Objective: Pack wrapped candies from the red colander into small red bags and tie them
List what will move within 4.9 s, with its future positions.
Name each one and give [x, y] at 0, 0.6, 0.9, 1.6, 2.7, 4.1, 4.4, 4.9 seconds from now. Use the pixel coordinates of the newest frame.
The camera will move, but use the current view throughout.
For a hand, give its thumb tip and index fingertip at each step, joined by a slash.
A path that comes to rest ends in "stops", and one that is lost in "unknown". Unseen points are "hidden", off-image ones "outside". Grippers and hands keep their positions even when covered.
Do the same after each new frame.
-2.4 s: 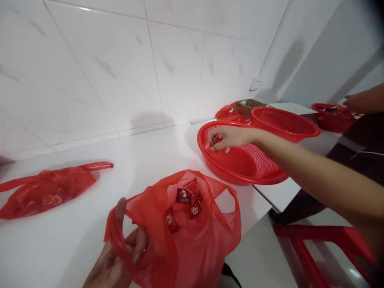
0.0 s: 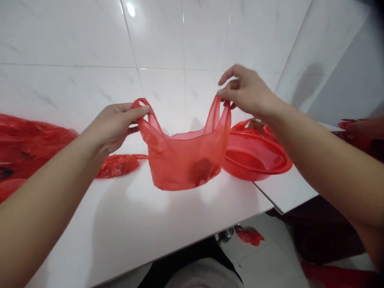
small red plastic bag: [186, 158] [168, 167] [159, 164] [174, 164] [177, 175] [161, 187] [168, 177] [170, 189]
left hand: [151, 108]/[148, 115] [151, 133]/[152, 138] [148, 129]/[150, 136] [143, 126]/[147, 129] [139, 139]/[137, 144] [168, 150]/[168, 158] [158, 160]/[168, 158] [152, 165]/[156, 171]
right hand: [215, 102]/[219, 91] [168, 107]/[163, 103] [177, 102]/[177, 99] [190, 109]/[189, 106] [197, 158]/[204, 155] [176, 164]/[165, 159] [176, 144]/[168, 139] [189, 157]/[190, 166]

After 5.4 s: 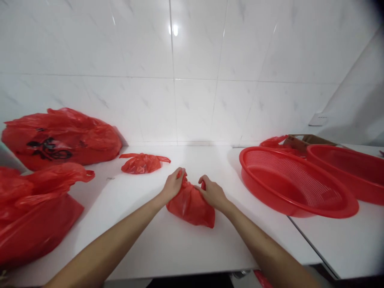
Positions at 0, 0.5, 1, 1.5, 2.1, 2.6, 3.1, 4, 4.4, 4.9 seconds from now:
small red plastic bag: [191, 205] [192, 208] [193, 196] [190, 193] [188, 190] [172, 186] [146, 169] [146, 158] stops
left hand: [184, 168]/[185, 177] [189, 167]/[188, 173] [190, 169]/[186, 171] [180, 172]/[177, 170] [187, 162]/[186, 156] [175, 171]/[168, 177] [150, 166]/[147, 163] [159, 170]/[156, 164] [117, 133]/[105, 123] [109, 147]/[99, 142]
right hand: [198, 184]/[201, 185] [194, 191]/[197, 187] [202, 186]/[204, 186] [201, 183]/[208, 191] [207, 184]/[215, 191] [212, 175]/[212, 175] [207, 181]/[207, 180] [207, 184]/[205, 185] [203, 186]/[203, 188] unknown

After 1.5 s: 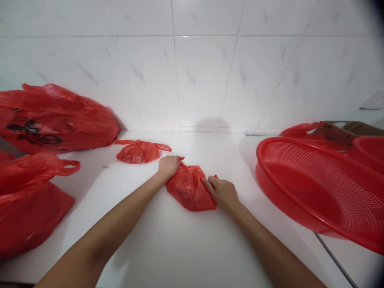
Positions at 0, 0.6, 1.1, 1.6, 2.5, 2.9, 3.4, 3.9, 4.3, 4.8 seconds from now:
small red plastic bag: [191, 189] [186, 192] [167, 184] [142, 160] [143, 145] [143, 147] [143, 147] [143, 147] [143, 147] [185, 173]
small knotted red candy bag: [139, 152] [139, 152] [139, 152] [139, 152] [139, 152] [139, 152] [139, 152] [139, 152] [139, 152] [186, 157]
large red bag with black character: [54, 120] [54, 120] [54, 120] [54, 120] [54, 120] [54, 120] [54, 123] [88, 122] [125, 119] [148, 123]
left hand: [181, 163]/[177, 161] [187, 155]/[186, 146] [169, 170]/[161, 176] [142, 158]/[141, 154] [156, 161]/[154, 153] [102, 116]/[86, 103] [102, 132]/[90, 126] [125, 131]/[122, 128] [158, 134]/[155, 131] [175, 140]/[172, 135]
right hand: [204, 181]/[212, 191] [210, 188]/[220, 197] [218, 176]/[218, 175] [211, 181]/[210, 178] [210, 184]/[208, 184] [206, 185]/[206, 187] unknown

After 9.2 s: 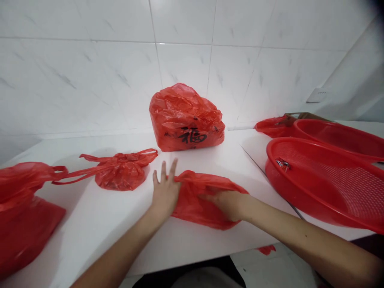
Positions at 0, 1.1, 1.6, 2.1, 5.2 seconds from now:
small red plastic bag: [204, 200] hidden hidden [216, 201] hidden
handful of red wrapped candies: [283, 164] hidden hidden [271, 137] [213, 209]
handful of red wrapped candies: hidden hidden hidden [312, 182] [259, 148]

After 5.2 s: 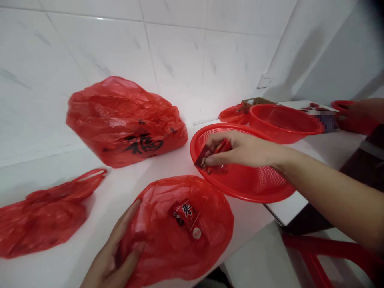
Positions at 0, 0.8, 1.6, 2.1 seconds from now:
small red plastic bag: hidden [160, 245] [73, 277] outside
handful of red wrapped candies: [209, 156] [157, 247] hidden hidden
right hand: [211, 161]/[210, 160] [206, 208]/[203, 214] [158, 140]/[173, 130] [188, 269]/[186, 265]

